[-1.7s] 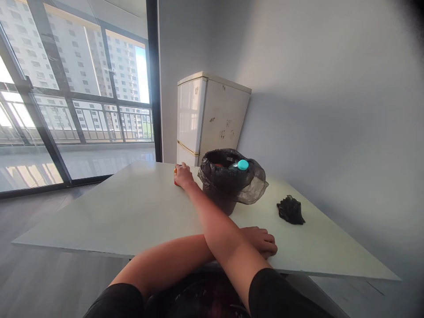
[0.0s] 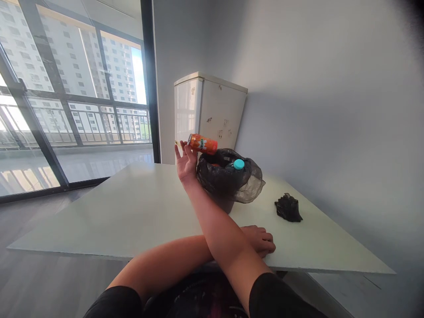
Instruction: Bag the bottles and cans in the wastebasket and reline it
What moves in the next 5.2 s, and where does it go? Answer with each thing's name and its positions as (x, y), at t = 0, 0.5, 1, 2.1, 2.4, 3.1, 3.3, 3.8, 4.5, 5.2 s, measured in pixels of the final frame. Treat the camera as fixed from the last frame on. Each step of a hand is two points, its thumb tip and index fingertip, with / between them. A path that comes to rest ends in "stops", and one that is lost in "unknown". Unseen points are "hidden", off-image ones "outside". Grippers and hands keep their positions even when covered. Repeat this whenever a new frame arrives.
orange soda can: (203, 144) (218, 154) (218, 154) (218, 154) (218, 154) (218, 154) (218, 154) (218, 154) hidden hidden
black trash bag with bottles: (227, 177) (227, 177) (227, 177) (220, 176) (218, 172) (220, 169) (219, 168) (220, 164) (225, 142) (218, 153)
right hand: (185, 147)/(189, 141) (153, 156)/(156, 155) (250, 123)/(251, 140) (264, 178)/(246, 161) (263, 173)/(257, 173) (247, 163)/(242, 166) (254, 156)/(252, 153) (252, 179)/(248, 179) (299, 125)/(288, 132) (257, 157)/(250, 160)

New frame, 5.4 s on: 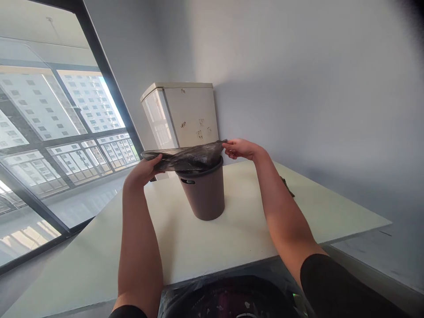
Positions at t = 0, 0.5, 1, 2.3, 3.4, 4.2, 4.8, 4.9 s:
black trash bag with bottles: (193, 158) (193, 148) (195, 157) (198, 161) stops
left hand: (164, 155)/(164, 157) (139, 134)/(148, 145) (172, 133)/(176, 148) (190, 143)/(190, 139) (195, 148)/(191, 145) (190, 144)/(191, 149) stops
right hand: (220, 147)/(226, 153) (224, 125)/(228, 131) (212, 133)/(210, 141) (196, 148)/(202, 142) (195, 143)/(197, 146) (196, 151)/(196, 149) stops

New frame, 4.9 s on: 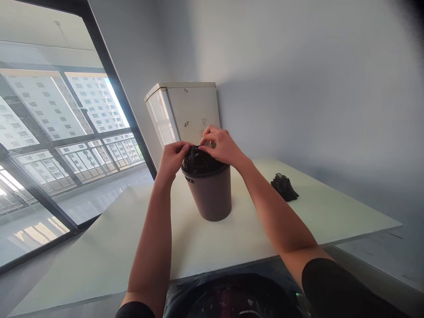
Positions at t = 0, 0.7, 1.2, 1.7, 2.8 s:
left hand: (193, 145)/(195, 147) (187, 152)/(192, 150) (187, 154)/(191, 152) (197, 152)/(197, 150) (198, 142)/(196, 137)
right hand: (199, 147)/(201, 149) (216, 149)/(220, 150) (231, 153)/(234, 152) (223, 138)/(227, 140) (204, 154)/(205, 154)

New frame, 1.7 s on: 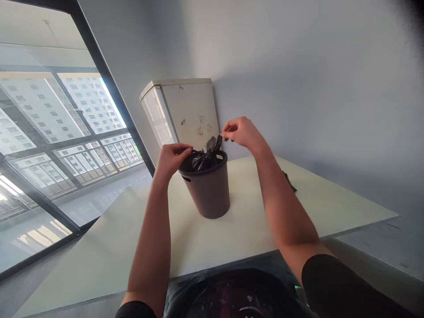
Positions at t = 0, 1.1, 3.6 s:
left hand: (192, 150)/(193, 149) (192, 141)/(191, 135) (199, 142)/(199, 145)
right hand: (218, 135)/(223, 137) (200, 152)/(201, 153) unknown

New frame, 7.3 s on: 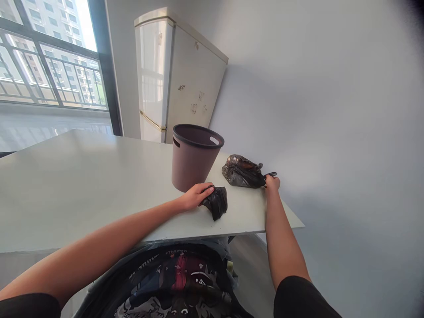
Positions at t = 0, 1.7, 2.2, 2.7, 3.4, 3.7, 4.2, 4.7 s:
empty crumpled black trash bag: (216, 201) hidden (218, 198) (219, 197) (220, 196) (221, 191) (216, 194) (211, 207)

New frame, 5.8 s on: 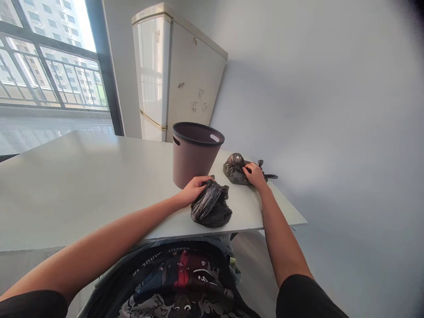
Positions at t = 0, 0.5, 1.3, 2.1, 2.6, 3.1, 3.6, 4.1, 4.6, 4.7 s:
black trash bag with bottles: (240, 170) (242, 172) (246, 180) (254, 180) stops
right hand: (243, 168)/(244, 171) (245, 170)/(248, 174) (253, 177)/(257, 181) (223, 205)/(226, 208) (223, 206)/(223, 209) (224, 205)/(223, 209) (223, 205)/(223, 209) (227, 199)/(229, 205) (261, 187)/(259, 194) (258, 186)/(257, 187)

